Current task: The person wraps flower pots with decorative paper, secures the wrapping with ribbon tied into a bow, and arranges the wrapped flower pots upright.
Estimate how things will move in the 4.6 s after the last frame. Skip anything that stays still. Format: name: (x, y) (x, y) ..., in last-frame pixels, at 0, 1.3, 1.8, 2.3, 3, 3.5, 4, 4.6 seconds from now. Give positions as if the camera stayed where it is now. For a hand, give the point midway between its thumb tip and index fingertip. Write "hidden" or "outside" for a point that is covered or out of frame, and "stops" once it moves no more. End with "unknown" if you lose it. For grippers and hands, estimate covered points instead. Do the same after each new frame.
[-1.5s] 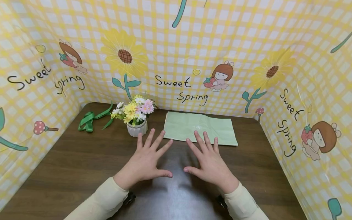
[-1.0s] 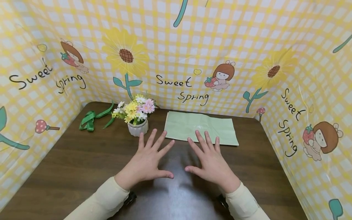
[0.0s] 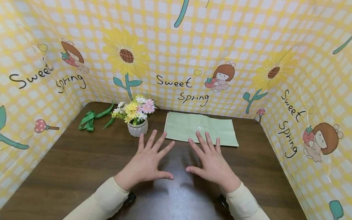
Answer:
green and cream wrapping paper: (201, 128) (201, 128) (201, 128) (201, 128) (201, 133) (204, 140) (207, 145) (207, 150)

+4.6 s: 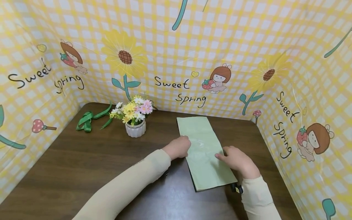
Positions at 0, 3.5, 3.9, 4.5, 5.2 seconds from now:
green and cream wrapping paper: (204, 150) (208, 146) (207, 143) (203, 150) (188, 148)
left hand: (180, 152) (218, 167) (212, 158) (178, 148) (147, 166)

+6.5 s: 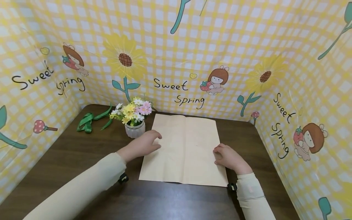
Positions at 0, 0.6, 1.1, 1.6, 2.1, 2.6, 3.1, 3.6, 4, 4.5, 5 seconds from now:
left hand: (155, 142) (154, 145) (151, 145) (151, 145) (150, 145) (150, 145) (150, 145) (140, 137) (120, 127) (129, 123) (130, 122)
right hand: (207, 156) (208, 155) (205, 155) (204, 150) stops

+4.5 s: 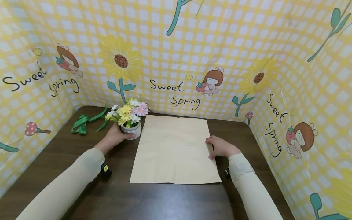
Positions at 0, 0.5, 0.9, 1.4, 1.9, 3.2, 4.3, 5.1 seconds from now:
green and cream wrapping paper: (176, 149) (176, 149) (176, 148) (176, 148) (176, 150) (166, 156) (159, 158) (158, 158)
white pot of flowers: (130, 122) (130, 122) (129, 118) (161, 116) (180, 129) (171, 135) (164, 137) (171, 136)
left hand: (125, 124) (126, 124) (125, 120) (157, 120) (174, 132) (165, 137) (159, 141) (160, 142)
right hand: (200, 148) (201, 148) (201, 148) (201, 148) (201, 148) (192, 154) (186, 156) (185, 155)

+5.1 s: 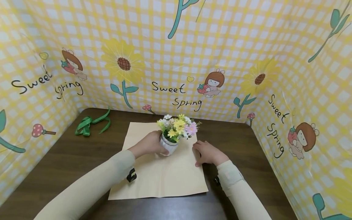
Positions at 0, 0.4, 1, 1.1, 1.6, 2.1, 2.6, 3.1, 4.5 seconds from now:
white pot of flowers: (173, 137) (182, 138) (185, 137) (186, 137) (189, 139) (186, 143) stops
left hand: (162, 143) (166, 144) (168, 144) (169, 144) (172, 144) (176, 145) (177, 144) (171, 139) (117, 145)
right hand: (187, 156) (187, 156) (190, 155) (191, 156) (179, 155) (180, 144) stops

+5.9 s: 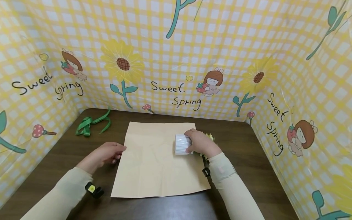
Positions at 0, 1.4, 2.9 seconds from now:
green and cream wrapping paper: (161, 158) (160, 158) (168, 165)
white pot of flowers: (186, 144) (183, 145) (176, 149)
left hand: (122, 149) (124, 142) (162, 128)
right hand: (180, 142) (176, 143) (169, 147)

